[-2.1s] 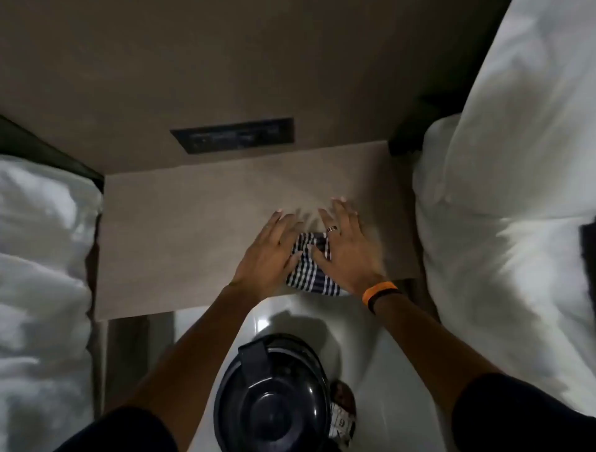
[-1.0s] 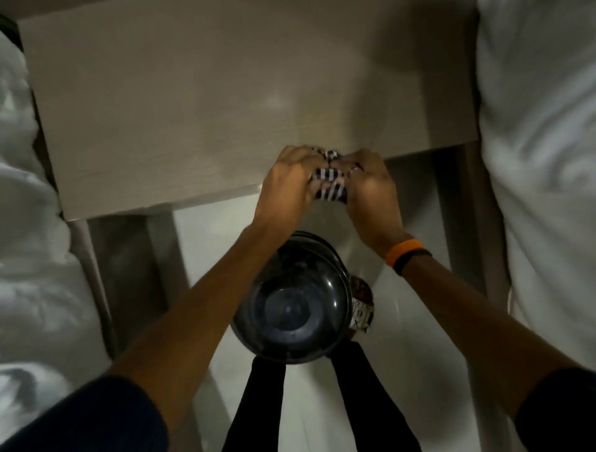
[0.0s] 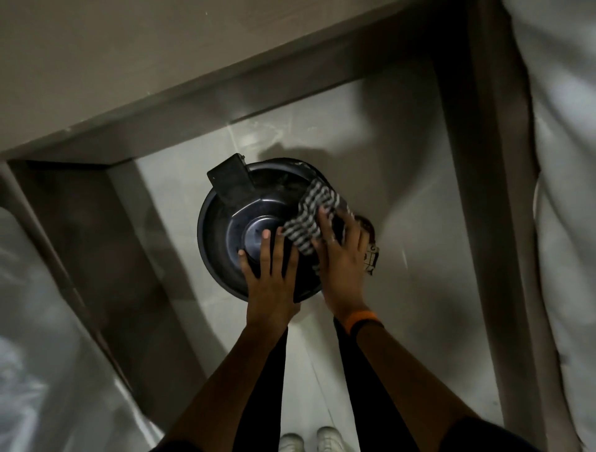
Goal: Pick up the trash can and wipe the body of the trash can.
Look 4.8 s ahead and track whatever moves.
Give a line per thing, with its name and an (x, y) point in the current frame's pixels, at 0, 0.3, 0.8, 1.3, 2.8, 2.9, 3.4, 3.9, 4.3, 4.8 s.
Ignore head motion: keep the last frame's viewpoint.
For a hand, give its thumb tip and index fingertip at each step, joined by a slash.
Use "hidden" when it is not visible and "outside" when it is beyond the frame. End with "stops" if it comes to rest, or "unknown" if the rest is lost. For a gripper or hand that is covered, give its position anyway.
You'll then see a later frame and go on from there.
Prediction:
black and white checkered cloth: (317, 217) (329, 258) (361, 217) (273, 180) (271, 180) (275, 174) (266, 203) (274, 212) (296, 203) (296, 205)
dark pedal trash can with black lid: (266, 231) (272, 230) (252, 189) (248, 183) (237, 197) (239, 197) (236, 210) (247, 219) (250, 228) (251, 221)
left hand: (304, 299)/(287, 239) (308, 291)/(296, 237) (272, 248)/(230, 178) (242, 232)/(187, 166) (243, 272)/(209, 197) (243, 272)/(213, 197) (263, 251)/(213, 201) (258, 265)/(217, 215) (261, 283)/(225, 244) (264, 271)/(222, 224)
right hand: (317, 245)/(325, 213) (326, 265)/(333, 251) (360, 221)/(359, 208) (254, 187)/(257, 159) (252, 182)/(240, 160) (261, 168)/(250, 153) (251, 220)/(247, 194) (259, 221)/(255, 200) (279, 201)/(277, 195) (284, 201)/(281, 196)

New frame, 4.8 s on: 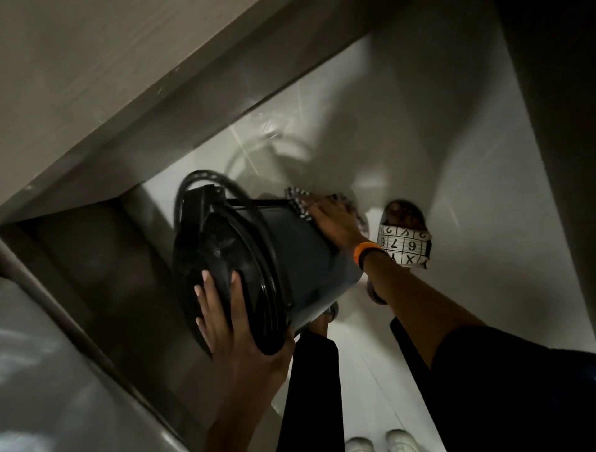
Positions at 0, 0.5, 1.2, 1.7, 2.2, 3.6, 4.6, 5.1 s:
black and white checkered cloth: (324, 208) (308, 231) (328, 218) (347, 226) (374, 162) (344, 168) (348, 196) (355, 204)
dark pedal trash can with black lid: (268, 261) (272, 232) (285, 235) (288, 234) (289, 182) (277, 168) (312, 149) (314, 153)
left hand: (297, 318)/(235, 266) (283, 206)/(200, 173) (313, 260)/(242, 214) (314, 266)/(257, 214) (327, 234)/(247, 170) (309, 228)/(216, 158) (307, 217)/(229, 154) (302, 225)/(225, 166)
right hand: (309, 206)/(304, 199) (283, 265)/(283, 220) (312, 246)/(311, 206) (330, 249)/(343, 210) (360, 173)/(377, 141) (325, 193)/(336, 159) (334, 208)/(360, 177) (336, 208)/(373, 176)

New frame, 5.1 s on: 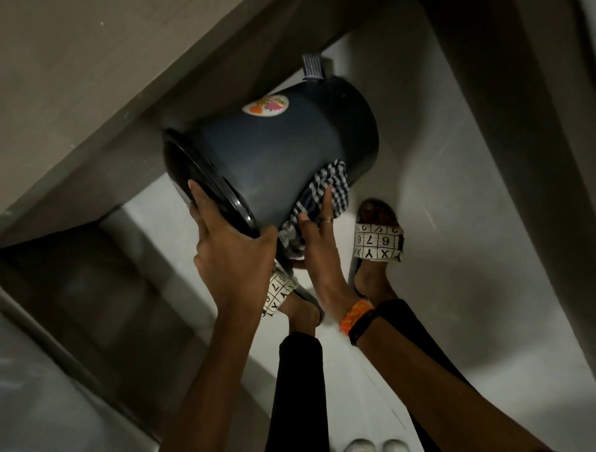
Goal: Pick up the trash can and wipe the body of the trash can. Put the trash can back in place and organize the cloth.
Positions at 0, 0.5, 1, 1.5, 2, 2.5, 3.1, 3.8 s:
black and white checkered cloth: (317, 203) (308, 219) (332, 183) (320, 213) (349, 195) (388, 240) (397, 133) outside
dark pedal trash can with black lid: (272, 160) (254, 214) (257, 205) (264, 217) (271, 211) (286, 213) (268, 214) (244, 226)
left hand: (268, 225)/(191, 177) (267, 229)/(186, 189) (290, 244)/(205, 183) (270, 256)/(183, 210) (303, 259)/(221, 201) (381, 261)/(350, 202) (360, 233)/(314, 195) outside
right hand: (299, 208)/(330, 177) (296, 217)/(321, 193) (324, 182)/(338, 176) (309, 206)/(337, 196) (346, 205)/(353, 186) (373, 213)/(364, 201) (403, 138)/(394, 116) outside

